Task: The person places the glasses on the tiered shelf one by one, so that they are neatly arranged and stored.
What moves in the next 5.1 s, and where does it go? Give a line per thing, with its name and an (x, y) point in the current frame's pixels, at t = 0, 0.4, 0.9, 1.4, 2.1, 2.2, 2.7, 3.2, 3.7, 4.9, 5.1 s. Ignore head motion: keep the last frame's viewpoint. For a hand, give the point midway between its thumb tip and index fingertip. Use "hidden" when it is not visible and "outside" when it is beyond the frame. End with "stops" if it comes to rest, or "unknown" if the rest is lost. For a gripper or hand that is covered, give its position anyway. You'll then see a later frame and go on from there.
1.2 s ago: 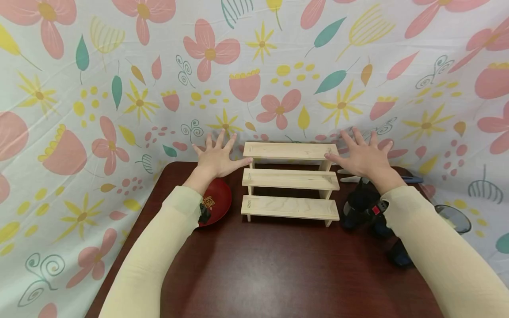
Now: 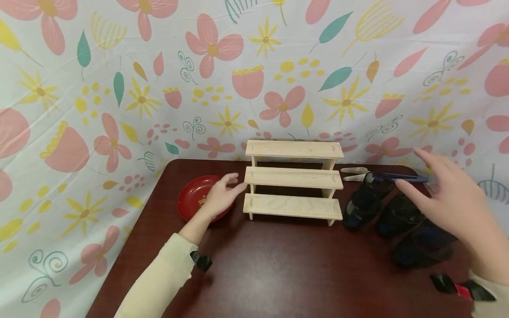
tall blue glass: (418, 250) (418, 250) (418, 250) (423, 251) (422, 251) (422, 251) (435, 236) (397, 181) (323, 140) (274, 130) (274, 129)
left hand: (251, 177) (256, 193) (257, 197) stops
right hand: (415, 164) (451, 212) (445, 244) (431, 245) (431, 246) (434, 246) (436, 230) (403, 179) (331, 135) (282, 124) (287, 123)

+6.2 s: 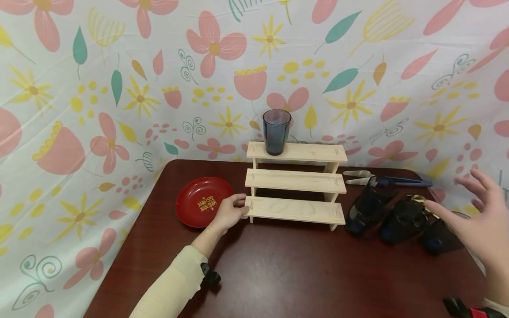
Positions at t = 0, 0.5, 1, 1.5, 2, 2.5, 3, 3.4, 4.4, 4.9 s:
tall blue glass: (444, 236) (444, 236) (454, 234) (453, 233) (464, 228) (472, 194) (419, 161) (359, 142) (329, 134) (330, 134)
right hand: (462, 183) (483, 224) (463, 228) (463, 229) (476, 223) (485, 192) (424, 157) (369, 137) (339, 127) (358, 131)

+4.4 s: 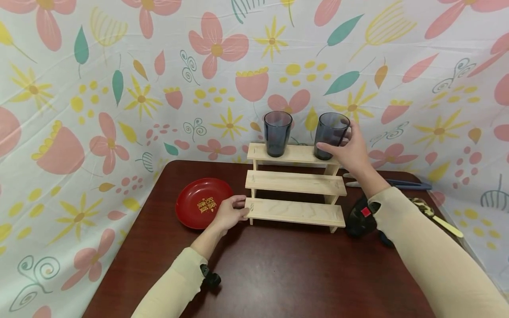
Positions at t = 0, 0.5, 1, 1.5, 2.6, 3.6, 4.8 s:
medium smoky gray glass: (405, 227) (405, 227) (405, 227) (405, 227) (408, 227) (436, 216) (329, 172)
right hand: (340, 130) (359, 133) (404, 160) (425, 205) (412, 224) (442, 209) (338, 163)

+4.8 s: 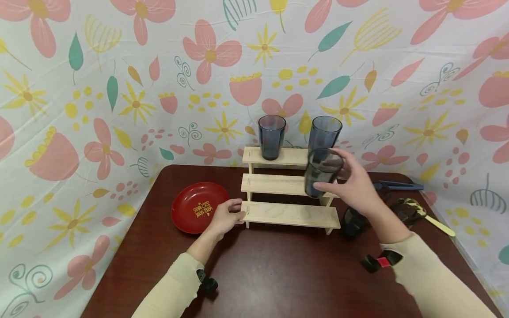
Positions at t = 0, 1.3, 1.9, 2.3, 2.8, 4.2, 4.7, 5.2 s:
medium smoky gray glass: (322, 173) (272, 170) stops
medium smoky gray glass: (355, 223) (355, 223) (355, 223) (355, 223) (355, 223) (366, 219) (366, 200) (341, 179)
right hand: (331, 165) (281, 163) (325, 170) (365, 190) (373, 210) (372, 217) (373, 198) (349, 179)

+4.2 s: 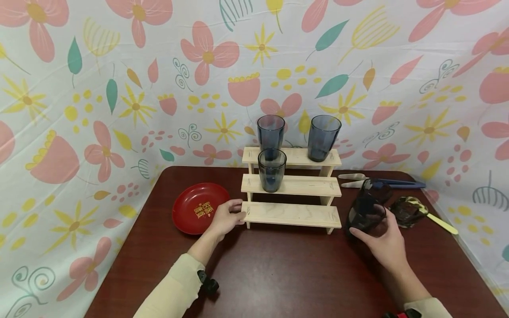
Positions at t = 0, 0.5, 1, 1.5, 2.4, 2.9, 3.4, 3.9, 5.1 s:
medium smoky gray glass: (365, 218) (365, 199) (340, 178) (322, 172) stops
short dark blue-gray glass: (375, 192) (375, 192) (375, 192) (375, 192) (375, 192) (375, 192) (375, 192) (375, 199) (368, 202)
right hand: (373, 216) (373, 197) (348, 178) (331, 170) (340, 169) (375, 171) (388, 182) (383, 193) (374, 201)

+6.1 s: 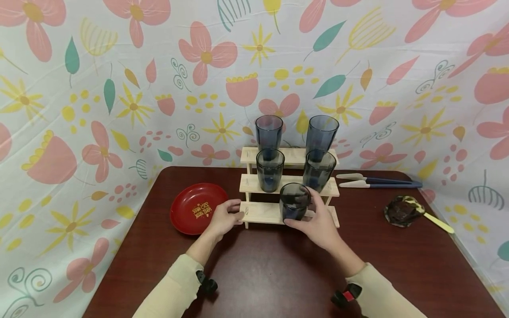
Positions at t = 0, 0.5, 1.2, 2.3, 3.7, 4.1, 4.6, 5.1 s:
short dark blue-gray glass: (295, 204) (272, 203) stops
short smoky brown glass: (402, 211) (402, 211) (402, 211) (402, 211) (404, 211) (403, 212) (376, 212) (341, 215)
right hand: (302, 202) (279, 201) (279, 202) (396, 213) (415, 207) (408, 206) (379, 206) (344, 209)

